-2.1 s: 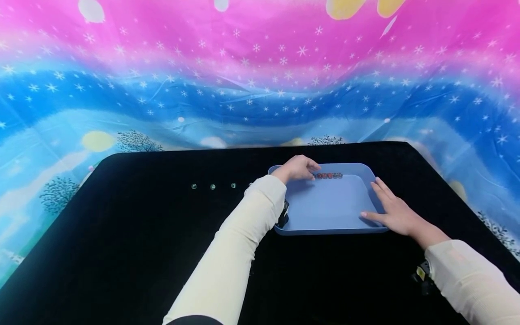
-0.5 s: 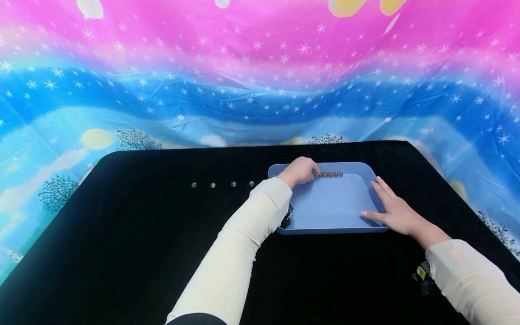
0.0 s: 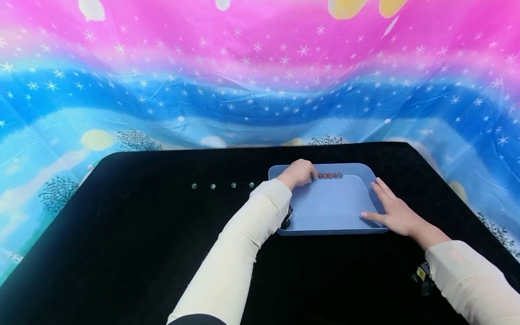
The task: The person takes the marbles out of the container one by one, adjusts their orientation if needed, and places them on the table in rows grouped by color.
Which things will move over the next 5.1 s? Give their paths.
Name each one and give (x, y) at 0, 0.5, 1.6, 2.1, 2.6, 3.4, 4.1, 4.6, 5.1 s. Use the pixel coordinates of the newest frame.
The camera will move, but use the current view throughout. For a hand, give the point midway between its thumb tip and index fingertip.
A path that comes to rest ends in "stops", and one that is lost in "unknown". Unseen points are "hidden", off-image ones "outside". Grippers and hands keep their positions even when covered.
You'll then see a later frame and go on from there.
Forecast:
green glass marble: (314, 177) (317, 174) (316, 170) (310, 173) (299, 174) (274, 176) (250, 177) (229, 175) (210, 174)
left hand: (317, 178) (322, 172) (322, 170) (316, 174) (305, 174) (278, 176) (254, 177) (232, 175) (214, 173)

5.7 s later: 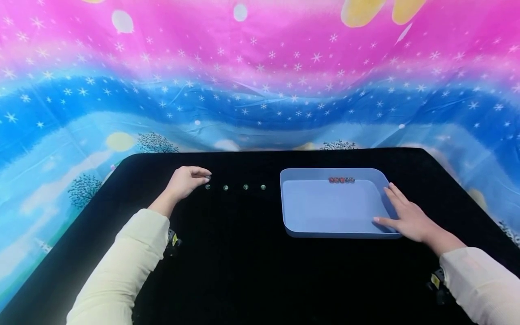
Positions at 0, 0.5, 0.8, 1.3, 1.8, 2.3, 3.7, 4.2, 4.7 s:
green glass marble: (208, 178) (197, 181) (193, 183) (191, 185) (190, 187) (191, 186) hidden (192, 186) (192, 186)
left hand: (211, 177) (200, 180) (195, 183) (193, 185) (192, 185) (191, 185) (228, 172) (245, 170) (264, 169)

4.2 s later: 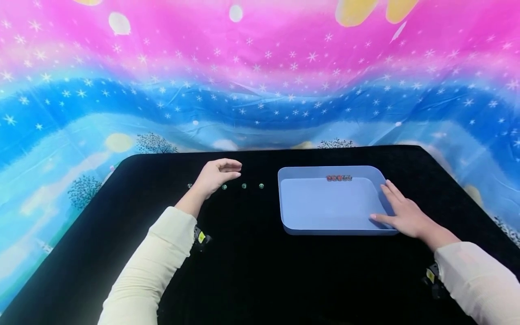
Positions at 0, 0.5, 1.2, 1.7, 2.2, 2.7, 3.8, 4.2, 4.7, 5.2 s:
left hand: (243, 169) (261, 168) (287, 162) (297, 162) (311, 163) (320, 162) (335, 163) (334, 168) (336, 176) (336, 179)

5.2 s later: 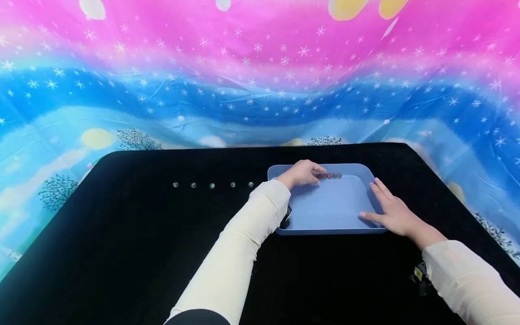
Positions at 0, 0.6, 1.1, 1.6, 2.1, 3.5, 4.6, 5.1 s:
red glass marble: (318, 176) (318, 176) (316, 177) (316, 176) (320, 171) (288, 173) (255, 195) (248, 202)
left hand: (327, 177) (325, 179) (319, 180) (320, 178) (327, 169) (294, 173) (259, 196) (253, 203)

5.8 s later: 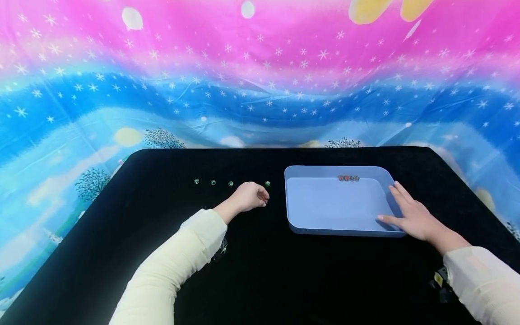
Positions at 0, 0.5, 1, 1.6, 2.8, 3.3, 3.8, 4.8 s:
left hand: (269, 203) (268, 204) (268, 199) (277, 187) (310, 176) (322, 168) (334, 166) (346, 166)

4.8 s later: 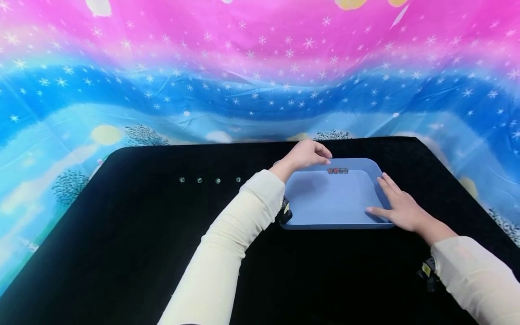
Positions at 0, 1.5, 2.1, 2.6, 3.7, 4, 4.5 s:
red glass marble: (330, 171) (330, 171) (330, 171) (330, 171) (326, 171) (328, 166) (328, 156)
left hand: (334, 160) (338, 168) (340, 173) (340, 176) (330, 172) (333, 165) (334, 157)

